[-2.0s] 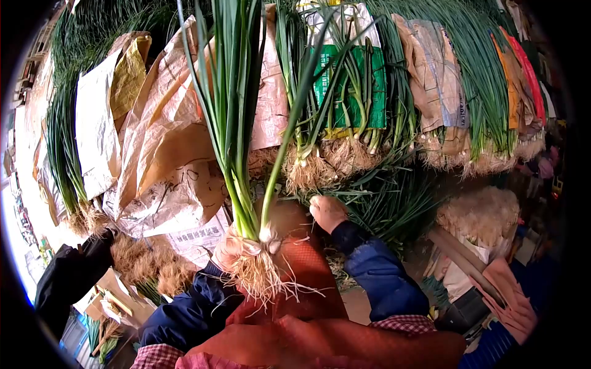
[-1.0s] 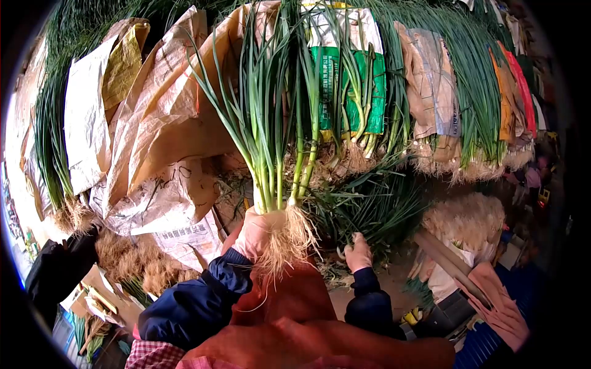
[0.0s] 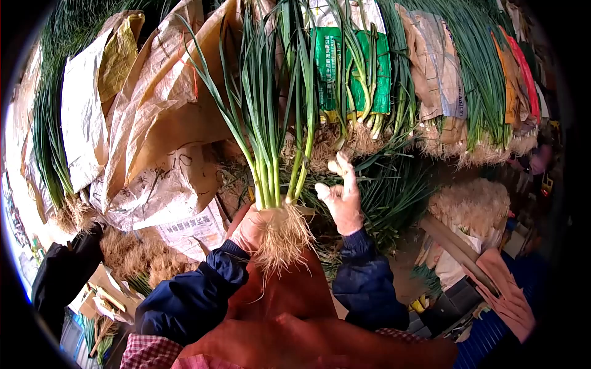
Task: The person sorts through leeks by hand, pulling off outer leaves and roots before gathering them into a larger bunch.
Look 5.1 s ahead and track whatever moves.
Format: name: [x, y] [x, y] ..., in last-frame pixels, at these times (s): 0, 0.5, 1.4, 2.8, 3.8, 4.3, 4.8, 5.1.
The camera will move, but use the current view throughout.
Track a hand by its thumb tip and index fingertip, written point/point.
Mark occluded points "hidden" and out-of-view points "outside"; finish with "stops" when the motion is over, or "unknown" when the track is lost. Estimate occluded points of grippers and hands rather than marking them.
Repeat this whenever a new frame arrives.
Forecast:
large bunch of leeks: [266, 148] [261, 149] [262, 153] [299, 158] [199, 135] [215, 141] [229, 143] [240, 146]
handful of loose leek leaves: [358, 74] [358, 74] [358, 74] [358, 74] [339, 68] [384, 168] hidden hidden
single thick leek: hidden hidden hidden hidden [290, 55] [290, 55] [293, 69] [266, 123]
left hand: [279, 213]/[284, 204] [267, 216]/[271, 213] [271, 212]/[275, 211] [303, 240]/[305, 212] [223, 208]/[230, 197] [221, 210]/[230, 194] [240, 216]/[247, 208] [259, 216]/[267, 214]
right hand: [320, 183]/[335, 157] [295, 167]/[291, 159] [306, 179]/[307, 177] [325, 231]/[321, 223] [351, 103]/[365, 77] [372, 211]/[385, 208] [294, 129]/[302, 124] [285, 209]/[292, 201]

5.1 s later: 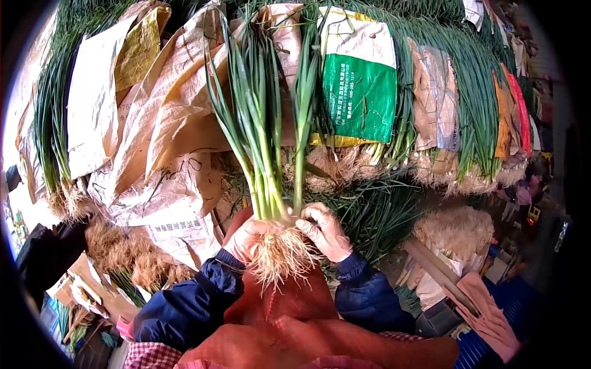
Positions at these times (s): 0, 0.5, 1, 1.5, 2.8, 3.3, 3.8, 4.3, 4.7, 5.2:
large bunch of leeks: [261, 161] [269, 171] [289, 172] [269, 170] [244, 164] [246, 149] [246, 155] [276, 159] [282, 166] [297, 170]
single thick leek: [301, 148] [358, 170] [312, 176] hidden hidden hidden hidden hidden hidden hidden
small handful of leeks: hidden hidden hidden hidden hidden [346, 108] [333, 115] [357, 98] stops
single thin leek: hidden hidden hidden hidden hidden hidden hidden [382, 147] [343, 157] [345, 166]
left hand: [273, 227]/[280, 225] [271, 236]/[276, 227] [283, 246]/[293, 231] [273, 241]/[277, 233] [237, 231]/[252, 216] [251, 222]/[260, 201] [258, 230]/[266, 214] [282, 233]/[296, 218] [289, 233]/[294, 225] [301, 243]/[307, 232]
right hand: [299, 222]/[303, 216] [344, 226]/[332, 221] [334, 245]/[337, 239] [388, 217]/[385, 209] [339, 251]/[342, 231] [344, 159]/[339, 148] [343, 159]/[344, 157] [379, 173]/[367, 176] [351, 228]/[362, 218] [338, 217]/[335, 221]

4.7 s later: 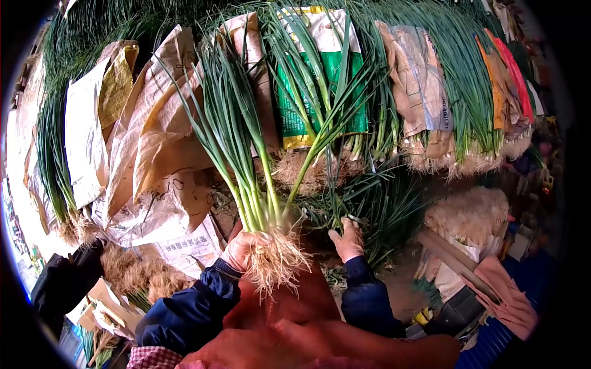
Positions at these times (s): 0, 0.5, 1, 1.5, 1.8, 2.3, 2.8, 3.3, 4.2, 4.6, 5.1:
large bunch of leeks: [248, 175] [254, 178] [258, 181] [260, 180] [259, 182] [246, 182] [249, 181] [252, 186] [245, 176] [250, 176] [253, 178]
small handful of leeks: [309, 92] [309, 92] [309, 92] [309, 92] [309, 92] [309, 92] [309, 92] [309, 92] [309, 92] [282, 130] [284, 156]
single thin leek: [309, 157] [305, 167] [303, 164] [324, 177] [317, 177] [291, 167] [290, 160] [308, 174] [351, 189] hidden hidden
left hand: [261, 240]/[267, 232] [267, 249]/[274, 238] [268, 251]/[279, 242] [273, 245]/[287, 237] [270, 251]/[277, 246] [258, 252]/[271, 244] [256, 253]/[260, 246] [253, 261]/[262, 234] [256, 246]/[267, 230] [264, 243]/[273, 225] [267, 240]/[278, 231]
right hand: [335, 229]/[347, 218] [314, 220]/[311, 224] [329, 220]/[321, 220] [334, 232]/[333, 230] [291, 208]/[296, 207] [284, 218]/[280, 216] [295, 199]/[294, 182] [289, 248]/[285, 247] [322, 182]/[332, 174] [288, 167]/[293, 174] [319, 202]/[313, 209]

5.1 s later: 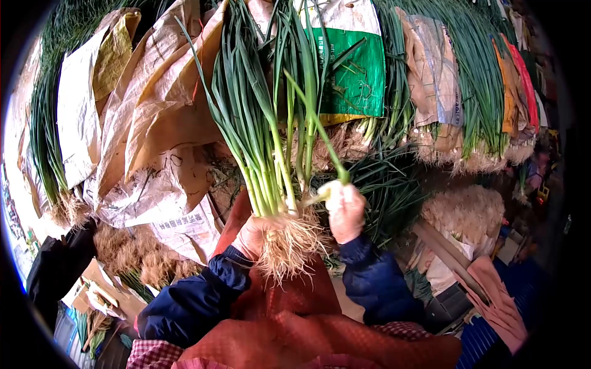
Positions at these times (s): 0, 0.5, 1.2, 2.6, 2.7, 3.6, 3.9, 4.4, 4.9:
large bunch of leeks: [261, 157] [249, 160] [250, 159] [251, 161] [254, 162] [258, 158] [263, 158] [268, 157] [145, 147]
small handful of leeks: [303, 134] [302, 140] [279, 148] [297, 136] [292, 147] [294, 155] hidden hidden hidden
left hand: [274, 226]/[286, 216] [258, 230]/[266, 225] [249, 225]/[261, 220] [249, 225]/[260, 220] [249, 227]/[259, 222] [253, 229]/[261, 225] [258, 228]/[261, 226] [262, 234]/[271, 223] [199, 230]/[214, 210]
right hand: [337, 187]/[329, 195] [301, 178]/[302, 179] [304, 172]/[316, 156] [298, 187]/[303, 194] [289, 192]/[297, 200] [297, 180]/[299, 181] [297, 188]/[293, 182] [300, 214]/[302, 211] [362, 101]/[362, 106]

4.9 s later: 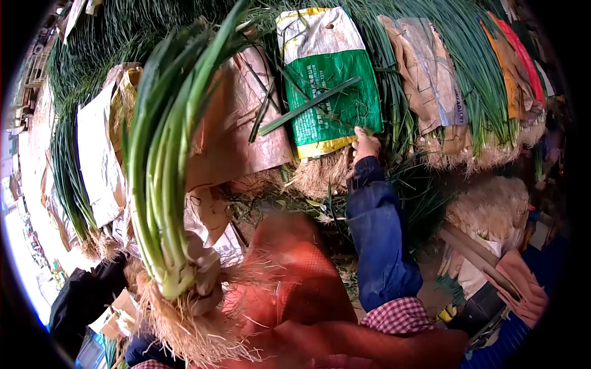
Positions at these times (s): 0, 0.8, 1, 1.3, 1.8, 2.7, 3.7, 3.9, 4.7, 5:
large bunch of leeks: [164, 194] [247, 159] [249, 163] [275, 180] [264, 180] [269, 184] [260, 185] [262, 193] [279, 194] [284, 188]
green and white woven sack: [330, 83] [257, 91] stops
pair of leeks: hidden [369, 115] [357, 124] [321, 156] [317, 172] [318, 177] [313, 180] [301, 188] [321, 187] [322, 183]
left hand: [218, 261]/[230, 243] [250, 228]/[262, 224] [252, 234]/[263, 231] [270, 250]/[276, 249] [268, 244]/[283, 236] [267, 253]/[277, 242] [259, 255]/[272, 251] [261, 253]/[272, 251] [282, 264]/[286, 246] [285, 266]/[278, 238]
right hand: [356, 125]/[358, 129] [371, 153]/[379, 147] [356, 164]/[362, 163] [310, 198]/[313, 188] [339, 248]/[344, 234] [324, 182]/[329, 176] [288, 240]/[297, 193] [291, 252]/[283, 239] [319, 226]/[328, 232] [318, 219]/[326, 223]

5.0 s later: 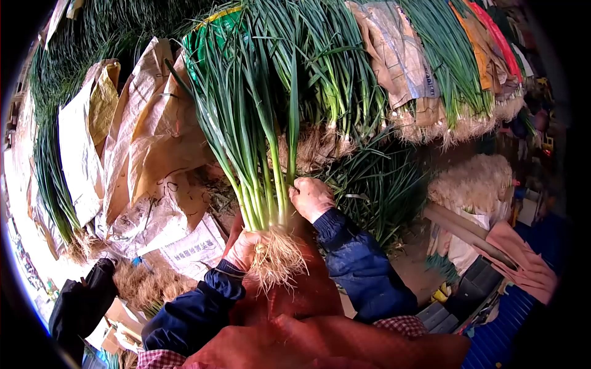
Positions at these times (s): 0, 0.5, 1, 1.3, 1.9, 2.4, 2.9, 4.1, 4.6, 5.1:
large bunch of leeks: [256, 161] [254, 162] [213, 148] [225, 155] hidden hidden hidden [221, 163] [235, 167] [230, 162]
few leeks with muddy roots: hidden [331, 95] [338, 91] [285, 98] hidden hidden hidden [242, 150] [267, 147] [242, 149]
left hand: [262, 239]/[255, 215] [253, 230]/[268, 220] [226, 216]/[242, 210] [235, 217]/[250, 212] unknown
right hand: [291, 187]/[300, 192] [280, 207]/[285, 220] [332, 127]/[334, 125] [291, 161]/[287, 162] [310, 200]/[313, 204] [262, 157]/[265, 163] [267, 172]/[257, 147] [261, 251]/[256, 240] [277, 262]/[276, 262] [256, 191]/[257, 190]

